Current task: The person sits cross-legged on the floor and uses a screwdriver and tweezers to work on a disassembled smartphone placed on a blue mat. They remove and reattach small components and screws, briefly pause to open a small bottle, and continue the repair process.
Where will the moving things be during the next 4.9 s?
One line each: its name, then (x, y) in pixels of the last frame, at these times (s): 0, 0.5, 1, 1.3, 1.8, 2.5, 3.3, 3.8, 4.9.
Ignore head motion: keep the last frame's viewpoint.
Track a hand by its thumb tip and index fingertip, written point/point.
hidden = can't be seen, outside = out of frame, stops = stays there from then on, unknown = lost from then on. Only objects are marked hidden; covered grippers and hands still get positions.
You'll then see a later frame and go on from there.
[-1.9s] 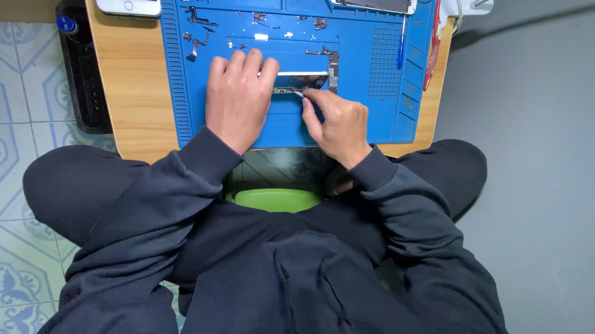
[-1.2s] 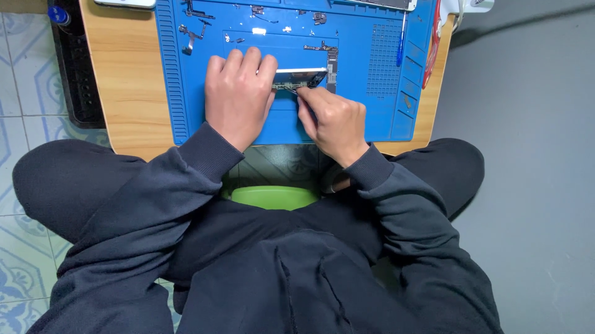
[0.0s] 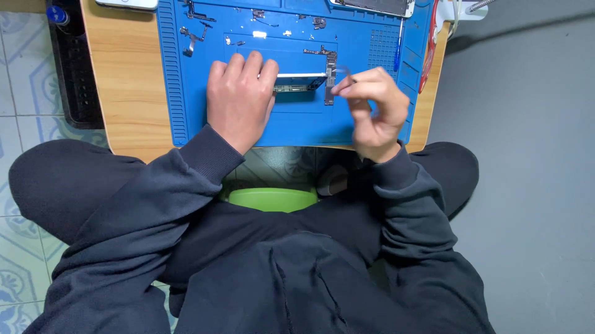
opened smartphone with white screen: (283, 83) (280, 77) (275, 67) (276, 66) (282, 74) (284, 75) (281, 79) stops
curved metal tweezers: (351, 79) (398, 12) outside outside outside outside (338, 41) (341, 40) (324, 96)
tiny metal bracket: hidden hidden hidden outside outside outside (286, 59) (290, 64) (289, 64)
left hand: (263, 82)/(265, 77) (262, 82)/(267, 70) (258, 73)/(261, 60) (266, 80)/(264, 60) (289, 68)/(270, 44) (281, 55)/(278, 56) (287, 58)/(282, 56) (289, 63)/(285, 64) (284, 61)/(283, 62)
right hand: (354, 93)/(345, 94) (383, 22)/(383, 7) outside outside outside outside (319, 42)/(314, 52) (322, 43)/(318, 46) (308, 87)/(304, 87)

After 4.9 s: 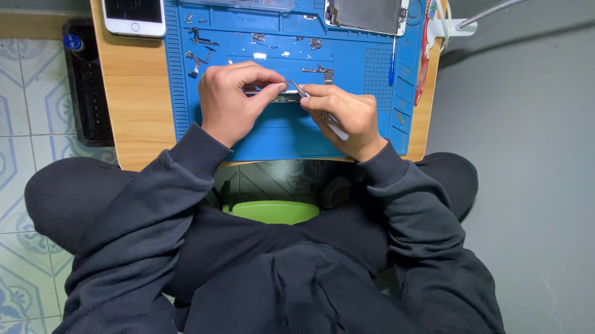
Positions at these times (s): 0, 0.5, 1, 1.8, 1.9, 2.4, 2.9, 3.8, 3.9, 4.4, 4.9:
curved metal tweezers: (321, 111) (322, 113) (332, 96) (316, 111) (314, 112) (309, 111) (310, 111) (310, 110) (311, 110) (347, 113) (391, 66)
tiny metal bracket: (287, 83) (287, 83) (289, 84) (289, 101) (287, 101) (284, 100) (285, 100) (284, 100) (285, 99) hidden hidden
left hand: (283, 80)/(282, 81) (286, 80)/(282, 82) (288, 81)/(284, 82) (273, 102)/(271, 87) (269, 102)/(267, 89) (266, 96)/(263, 93) (270, 94)/(265, 91) (268, 96)/(264, 90) (268, 98)/(263, 91) (267, 95)/(264, 90) (266, 93)/(266, 88)
right hand: (306, 103)/(302, 104) (302, 104)/(303, 101) (313, 91)/(312, 86) (301, 108)/(299, 108) (299, 108)/(298, 107) (295, 107)/(295, 108) (295, 107)/(295, 107) (295, 106)/(296, 107) (295, 106)/(296, 106) (326, 105)/(327, 100) (390, 80)/(387, 70)

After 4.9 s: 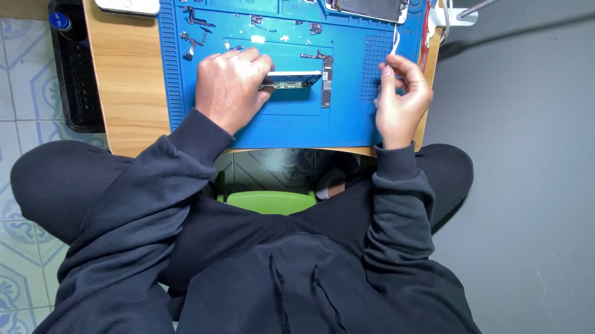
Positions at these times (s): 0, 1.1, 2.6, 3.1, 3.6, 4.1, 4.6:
curved metal tweezers: (392, 54) (381, 60) stops
small blue screwdriver: hidden (398, 41) (296, 101) (296, 91) (300, 87) (298, 80) (298, 78)
right hand: (390, 68)/(387, 57) (400, 50)/(399, 49) (295, 98)/(304, 82) (291, 97)/(300, 83) (296, 96)/(308, 82) (294, 88)/(310, 76) (292, 86)/(309, 73)

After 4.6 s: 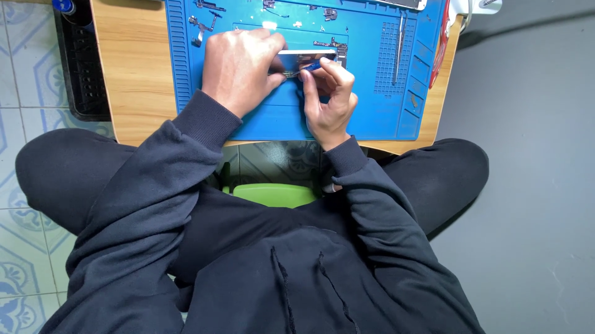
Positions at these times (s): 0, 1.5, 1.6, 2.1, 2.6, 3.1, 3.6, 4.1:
opened smartphone with white screen: (288, 64) (288, 62) (287, 63) (287, 64) (288, 66) (289, 70) (296, 76) (301, 79)
small blue screwdriver: (311, 68) (305, 68) (305, 69) (302, 69) (323, 68) (347, 61) (346, 58) (338, 58)
left hand: (278, 70)/(272, 60) (282, 70)/(274, 59) (281, 70)/(273, 60) (279, 70)/(272, 61) (282, 72)/(272, 60) (293, 95)/(289, 53) (303, 57)/(298, 59) (308, 66)/(305, 62)
right hand: (304, 76)/(323, 63) (300, 76)/(318, 63) (299, 76)/(317, 63) (298, 73)/(311, 62) (318, 72)/(343, 59) (352, 60)/(375, 42) (351, 57)/(373, 39) (342, 58)/(364, 40)

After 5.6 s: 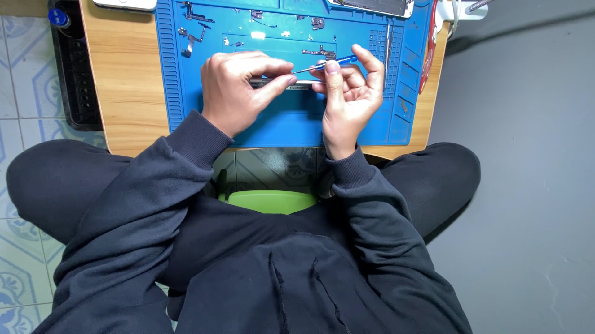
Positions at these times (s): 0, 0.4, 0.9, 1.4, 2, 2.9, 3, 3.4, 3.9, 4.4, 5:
small blue screwdriver: (326, 65) (326, 64) (326, 64) (332, 62) (317, 82) (304, 84) stops
left hand: (296, 72)/(291, 67) (296, 70)/(291, 74) (296, 70)/(292, 73) (284, 82)/(291, 71) (279, 88)/(275, 66) (276, 82)/(268, 72) stops
right hand: (330, 64)/(353, 48) (330, 63)/(352, 48) (330, 63)/(352, 48) (338, 62)/(366, 47) (311, 87)/(332, 83) (298, 88)/(316, 84) (298, 88)/(315, 84) (297, 88)/(314, 84) (296, 88)/(313, 84) stops

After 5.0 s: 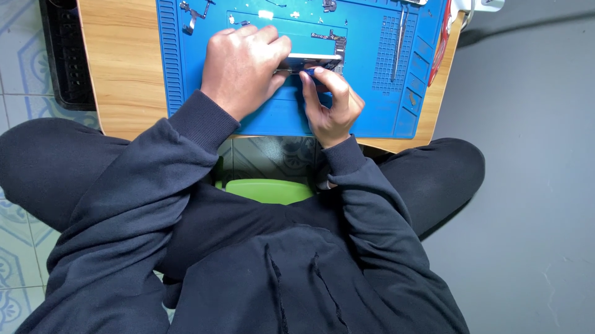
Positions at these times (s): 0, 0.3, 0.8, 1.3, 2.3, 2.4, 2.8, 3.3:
right hand: (302, 77)/(317, 73) (301, 76)/(315, 72) (300, 72)/(306, 71) (292, 67)/(293, 55) (299, 62)/(301, 54) (299, 65)/(298, 55) stops

